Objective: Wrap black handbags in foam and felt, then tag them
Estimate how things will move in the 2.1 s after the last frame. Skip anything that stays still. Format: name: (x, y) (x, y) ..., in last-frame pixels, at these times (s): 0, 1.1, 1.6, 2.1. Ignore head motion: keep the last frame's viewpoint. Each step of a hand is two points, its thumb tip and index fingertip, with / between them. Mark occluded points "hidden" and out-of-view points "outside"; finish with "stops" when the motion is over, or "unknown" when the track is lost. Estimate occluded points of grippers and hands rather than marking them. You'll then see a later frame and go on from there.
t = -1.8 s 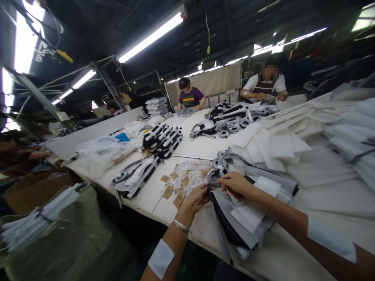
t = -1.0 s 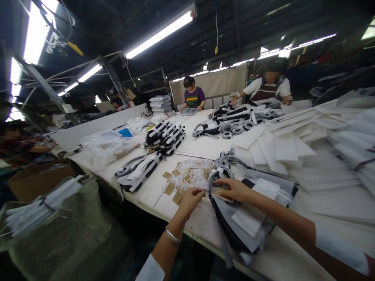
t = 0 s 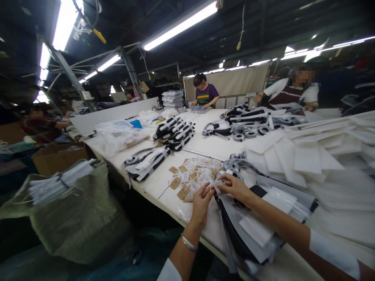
brown paper hang tag: (216, 186) (208, 187) (202, 187) (229, 215)
left hand: (214, 190)/(209, 182) (212, 191)/(203, 183) (202, 186)/(199, 173) (240, 228)/(239, 221)

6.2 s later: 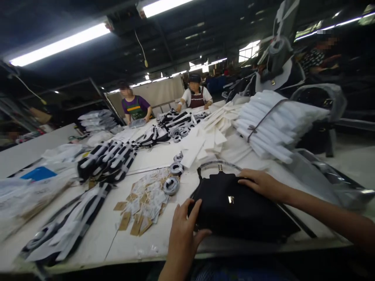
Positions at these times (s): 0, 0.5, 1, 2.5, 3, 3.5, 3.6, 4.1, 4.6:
black handbag with gold clasp: (240, 207) (231, 205) (230, 206) (232, 208) (233, 205) (233, 207) (232, 208) (230, 206) (230, 206)
left hand: (205, 225)/(200, 201) (218, 222)/(229, 204) (228, 237)/(235, 217) (234, 235)/(233, 213) (226, 221)/(234, 213) (222, 222)/(233, 213) (225, 231)/(232, 214) (222, 229)/(230, 214) (220, 228)/(230, 213)
right hand: (240, 179)/(238, 179) (253, 221)/(233, 200) (241, 219)/(234, 209) (225, 150)/(223, 151) unknown

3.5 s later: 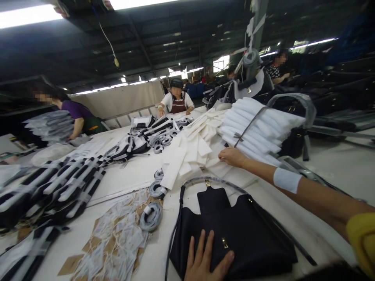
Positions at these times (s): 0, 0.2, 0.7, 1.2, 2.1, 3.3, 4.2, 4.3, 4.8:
black handbag with gold clasp: (230, 238) (229, 238) (226, 236) (226, 236) (232, 246) (225, 235) (230, 238) (229, 237) (225, 237)
thin white felt sheet: hidden hidden (227, 167) (227, 164) (224, 225) (225, 236) (230, 235) (229, 235) (225, 237)
left hand: (218, 261)/(232, 251) (224, 274)/(230, 252) (220, 271)/(229, 251) (217, 271)/(228, 250) outside/(232, 258) outside/(227, 253) (233, 265)/(236, 255) (226, 255)/(226, 237) (224, 260)/(223, 242)
right hand: (221, 158)/(219, 159) (224, 162)/(221, 161) (240, 182)/(241, 183) (237, 171)/(239, 171) (264, 237)/(233, 201) (242, 264)/(218, 244) (243, 271)/(224, 244) (243, 279)/(224, 243) (242, 248)/(225, 241)

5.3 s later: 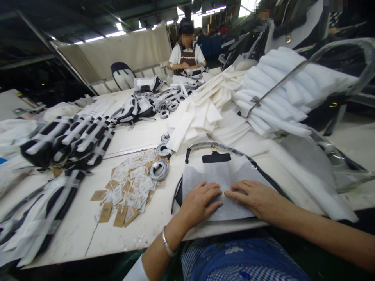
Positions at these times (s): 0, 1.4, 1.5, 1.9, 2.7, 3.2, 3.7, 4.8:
black handbag with gold clasp: (224, 190) (225, 187) (225, 188) (224, 188) (225, 187) (223, 181) (221, 171) (221, 180)
thin white felt sheet: (224, 190) (224, 185) (224, 185) (222, 185) (230, 189) (221, 179) (218, 170) (221, 183)
left hand: (222, 205)/(223, 194) (212, 195)/(217, 176) (211, 195)/(217, 175) (214, 193)/(224, 185) (222, 203)/(227, 186) (217, 195)/(219, 180) (208, 166)/(207, 163) (216, 174)/(218, 174)
right hand: (242, 200)/(224, 194) (238, 203)/(226, 184) (237, 203)/(227, 184) (236, 202)/(226, 182) (220, 155)/(217, 153) (228, 182)/(223, 166) (233, 163)/(228, 166) (229, 170)/(221, 167)

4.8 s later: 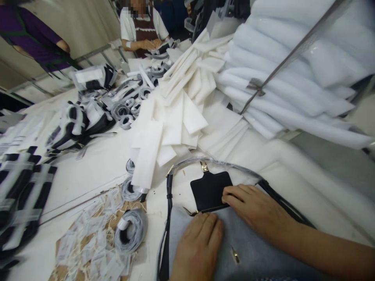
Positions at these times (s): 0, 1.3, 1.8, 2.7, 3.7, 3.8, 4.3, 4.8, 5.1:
black handbag with gold clasp: (231, 238) (239, 256) (241, 261) (248, 266) (242, 260) (241, 262) (239, 252) (239, 255) (238, 255)
thin white felt sheet: (231, 246) (242, 264) (245, 268) (249, 275) (246, 269) (245, 270) (243, 261) (244, 265) (243, 265)
left hand: (222, 239)/(224, 225) outside/(237, 249) outside/(233, 249) outside outside outside outside outside outside
right hand: (235, 204)/(223, 201) (246, 263)/(229, 255) (245, 272)/(232, 266) (247, 274)/(232, 265) (241, 265)/(234, 266) (243, 273)/(238, 272) (238, 257)/(237, 258) (237, 260)/(233, 258) (241, 275)/(237, 270)

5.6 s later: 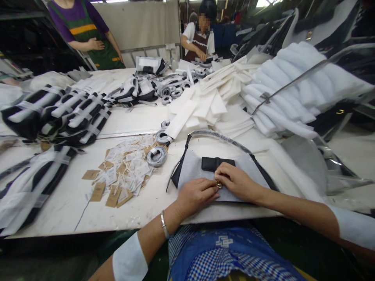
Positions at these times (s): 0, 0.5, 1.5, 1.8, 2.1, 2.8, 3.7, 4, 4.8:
left hand: (218, 196)/(220, 190) (218, 196)/(220, 191) (219, 195)/(220, 190) (218, 195)/(220, 189) (217, 193)/(224, 186) stops
right hand: (217, 176)/(217, 181) (224, 152)/(226, 158) (217, 181)/(217, 184) (223, 183)/(219, 182) (230, 197)/(222, 179) (237, 202)/(229, 183) (250, 203)/(241, 190) (271, 147)/(260, 145) (344, 164)/(332, 161)

